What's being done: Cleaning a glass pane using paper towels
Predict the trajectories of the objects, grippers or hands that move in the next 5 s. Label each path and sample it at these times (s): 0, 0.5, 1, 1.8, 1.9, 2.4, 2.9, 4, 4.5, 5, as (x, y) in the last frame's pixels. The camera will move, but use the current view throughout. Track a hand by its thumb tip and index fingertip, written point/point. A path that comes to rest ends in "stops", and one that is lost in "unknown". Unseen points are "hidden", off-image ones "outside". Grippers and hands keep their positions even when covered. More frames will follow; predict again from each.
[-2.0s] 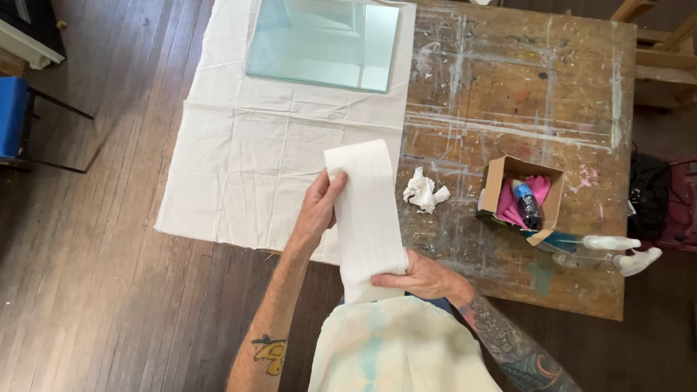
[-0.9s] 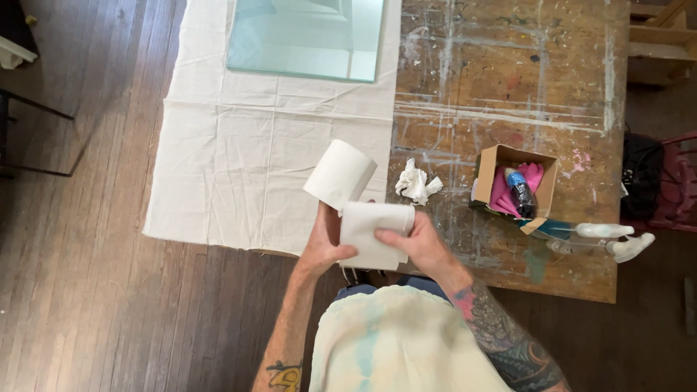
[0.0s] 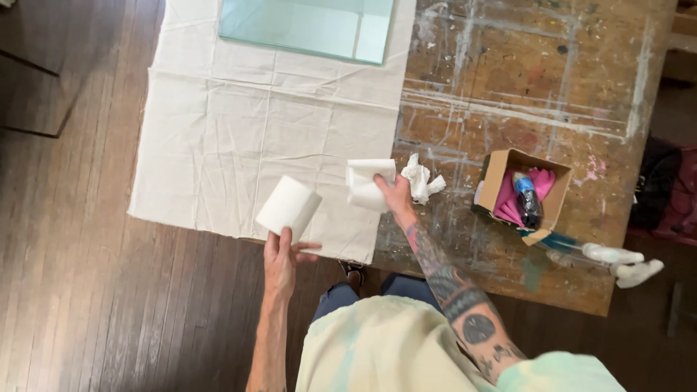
white paper roll: (288, 209) (330, 218) (342, 265) (315, 237) (328, 277) (313, 285) (292, 213) (304, 243) (298, 171) (348, 287)
folded white paper wad: (370, 183) (355, 192) stops
folded white paper wad: hidden hidden hidden (336, 328) (367, 271) (349, 289) (331, 309) hidden (339, 282) (385, 186)
left hand: (285, 228)/(285, 214) (319, 244)/(321, 221) (326, 252)/(335, 250) (273, 239)/(297, 249) (295, 249)/(303, 283) (195, 305)/(302, 264) (202, 219)/(287, 192) (147, 274)/(294, 210) (219, 173)/(292, 154) (302, 275)/(331, 273)
right hand: (373, 177)/(378, 174) (362, 233)/(367, 186) (349, 292)/(342, 256) (335, 352)/(314, 326) (338, 301)/(361, 261) (361, 261)/(346, 244) (342, 330)/(317, 308) (383, 190)/(345, 195) (354, 290)/(326, 270) (398, 163)/(385, 155)

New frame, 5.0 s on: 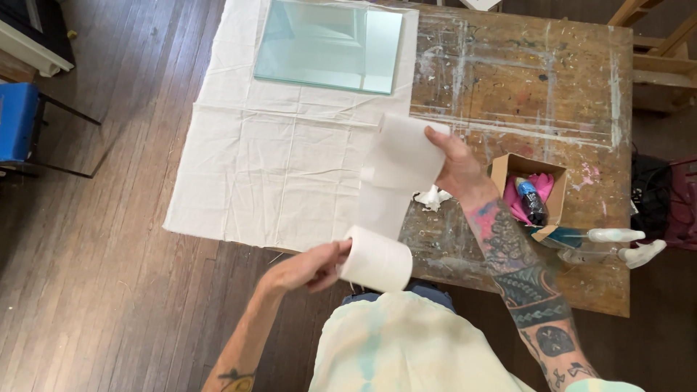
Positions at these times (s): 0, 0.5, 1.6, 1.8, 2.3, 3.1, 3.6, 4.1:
white paper roll: (377, 260) (376, 157) (361, 175) (352, 150) (347, 155) (314, 223) (331, 234) (330, 234)
folded white paper wad: (409, 150) (373, 227) (368, 226) (365, 236) (364, 257) (393, 240) (425, 232) (421, 220)
left hand: (336, 245)/(360, 253) (281, 157)/(360, 137) (308, 175)/(350, 178) (310, 148)/(340, 153) (327, 154)/(336, 150) (333, 221)/(322, 223) (336, 223)/(320, 216) (371, 190)/(419, 175)
right hand: (420, 129)/(408, 126) (418, 182)/(372, 196) (389, 202)/(380, 193) (377, 235)/(364, 206) (377, 266)/(358, 243) (394, 268)/(387, 236) (420, 262)/(414, 221) (427, 257)/(420, 208)

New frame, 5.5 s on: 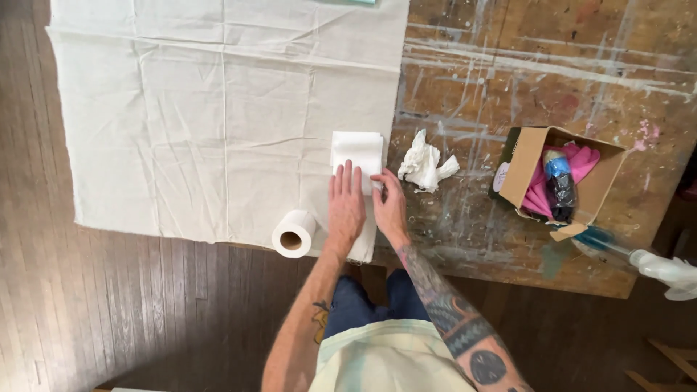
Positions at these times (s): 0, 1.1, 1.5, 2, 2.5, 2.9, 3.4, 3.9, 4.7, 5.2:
white paper roll: (294, 234) (294, 234) (301, 231) (455, 173) (400, 257) (388, 309) (334, 336) (310, 349) (283, 347) (253, 321)
left hand: (360, 194)/(358, 169) (371, 226)/(348, 189) (314, 247)/(285, 215) (462, 198)/(443, 130) (393, 282)/(374, 258) (389, 354)/(368, 354) (328, 372)/(314, 367) (290, 354)/(303, 336) outside/(279, 370) (197, 369)/(252, 330)
right hand: (374, 190)/(373, 179) (376, 174)/(372, 166) (414, 270)/(405, 265) (456, 261)/(460, 239) (416, 284)/(440, 237) (408, 339)/(422, 277) (369, 339)/(367, 306) outside/(332, 362) (316, 391)/(317, 365) (302, 333)/(293, 291)

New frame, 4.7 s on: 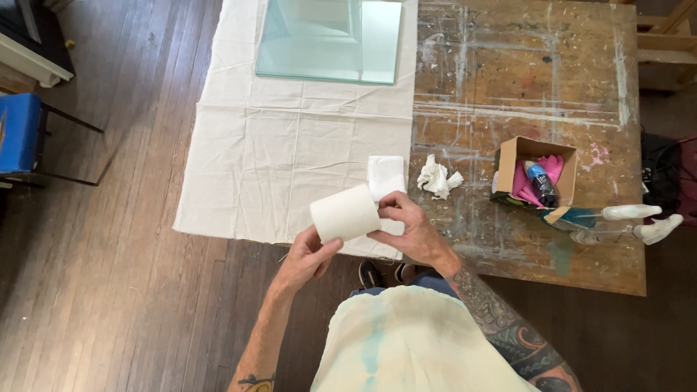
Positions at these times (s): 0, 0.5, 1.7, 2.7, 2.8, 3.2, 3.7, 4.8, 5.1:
white paper roll: (345, 215) (332, 182) (370, 160) (370, 125) (368, 118) (369, 139) (396, 250) (351, 144) (351, 171)
folded white paper wad: hidden hidden hidden (376, 212) (379, 209) (400, 206) (390, 158) (403, 209) (420, 170)
left hand: (341, 243)/(342, 229) (304, 190)/(330, 188) (294, 175)/(353, 161) (318, 197)/(350, 160) (319, 189)/(349, 161) (321, 161)/(359, 157) (338, 278)/(370, 268) (290, 156)/(338, 151) (309, 176)/(346, 167)
right hand: (368, 234)/(369, 216) (357, 208)/(349, 199) (415, 166)/(358, 189) (412, 216)/(373, 201) (409, 221)/(373, 202) (408, 222)/(392, 195) (404, 130)/(384, 136) (425, 210)/(403, 184) (466, 143)/(424, 146)

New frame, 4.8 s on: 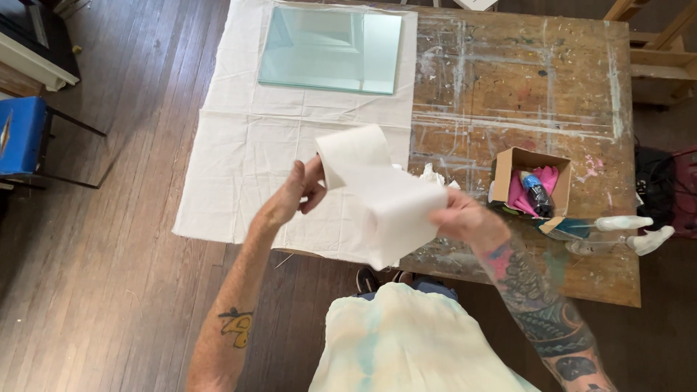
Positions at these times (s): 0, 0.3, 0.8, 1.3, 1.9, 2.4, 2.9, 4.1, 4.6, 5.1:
white paper roll: (353, 154) (353, 180) (363, 166) (389, 256) (381, 141) (391, 202) (396, 184) (433, 263) (378, 102) (360, 107)
folded white paper wad: (403, 218) (420, 181) (406, 207) (396, 171) (369, 219) (376, 146) hidden (394, 197) (383, 232) (395, 237)
left hand: (294, 165)/(341, 161) (312, 184)/(348, 176) (314, 170)/(357, 166) (318, 251)/(372, 252) (289, 158)/(368, 145) (266, 222)/(361, 210) (251, 205)/(361, 195) (372, 326)/(393, 291) (326, 150)/(361, 138) (315, 122)/(350, 116)
right hand: (424, 219)/(403, 194) (464, 155)/(424, 157) (426, 211)/(410, 187) (424, 137)/(390, 147) (428, 180)/(374, 194) (453, 141)/(378, 146) (439, 119)/(366, 125) (425, 172)/(383, 187) (441, 184)/(381, 209) (418, 234)/(390, 229)

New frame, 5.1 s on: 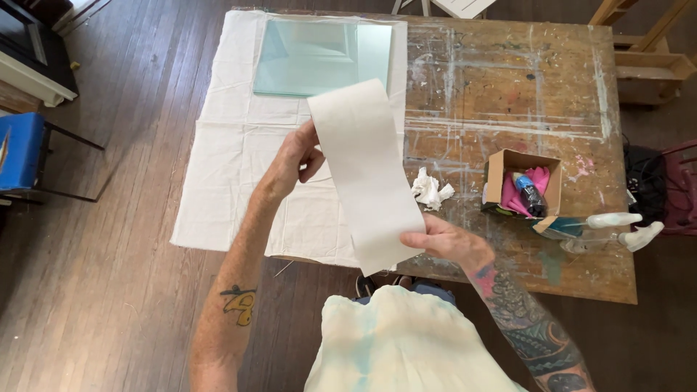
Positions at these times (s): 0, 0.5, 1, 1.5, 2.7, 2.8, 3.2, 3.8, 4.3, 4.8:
white paper roll: (348, 113) (393, 245) (402, 168) (365, 107) (444, 150) (454, 142) (456, 136) (470, 128) stops
folded white paper wad: (388, 238) (430, 144) (400, 224) (395, 225) (480, 240) (495, 236) (519, 216) (501, 201) (467, 214) (426, 236)
left hand: (305, 128)/(339, 122) (361, 254)/(385, 248) (352, 197)/(385, 189) (340, 133)/(357, 127) (448, 157)/(442, 156) (459, 152)/(452, 148) (457, 145)/(460, 142) (489, 125)/(503, 140) (431, 176)/(471, 187) (392, 191)/(405, 176)
right hand: (409, 235)/(382, 231) (476, 111)/(428, 114) (437, 166)/(388, 186) (421, 209)/(384, 215) (485, 244)/(468, 241) (500, 240)/(484, 235) (524, 218)/(507, 213) (506, 205)/(497, 196) (465, 229)/(463, 211) (424, 251)/(421, 232)

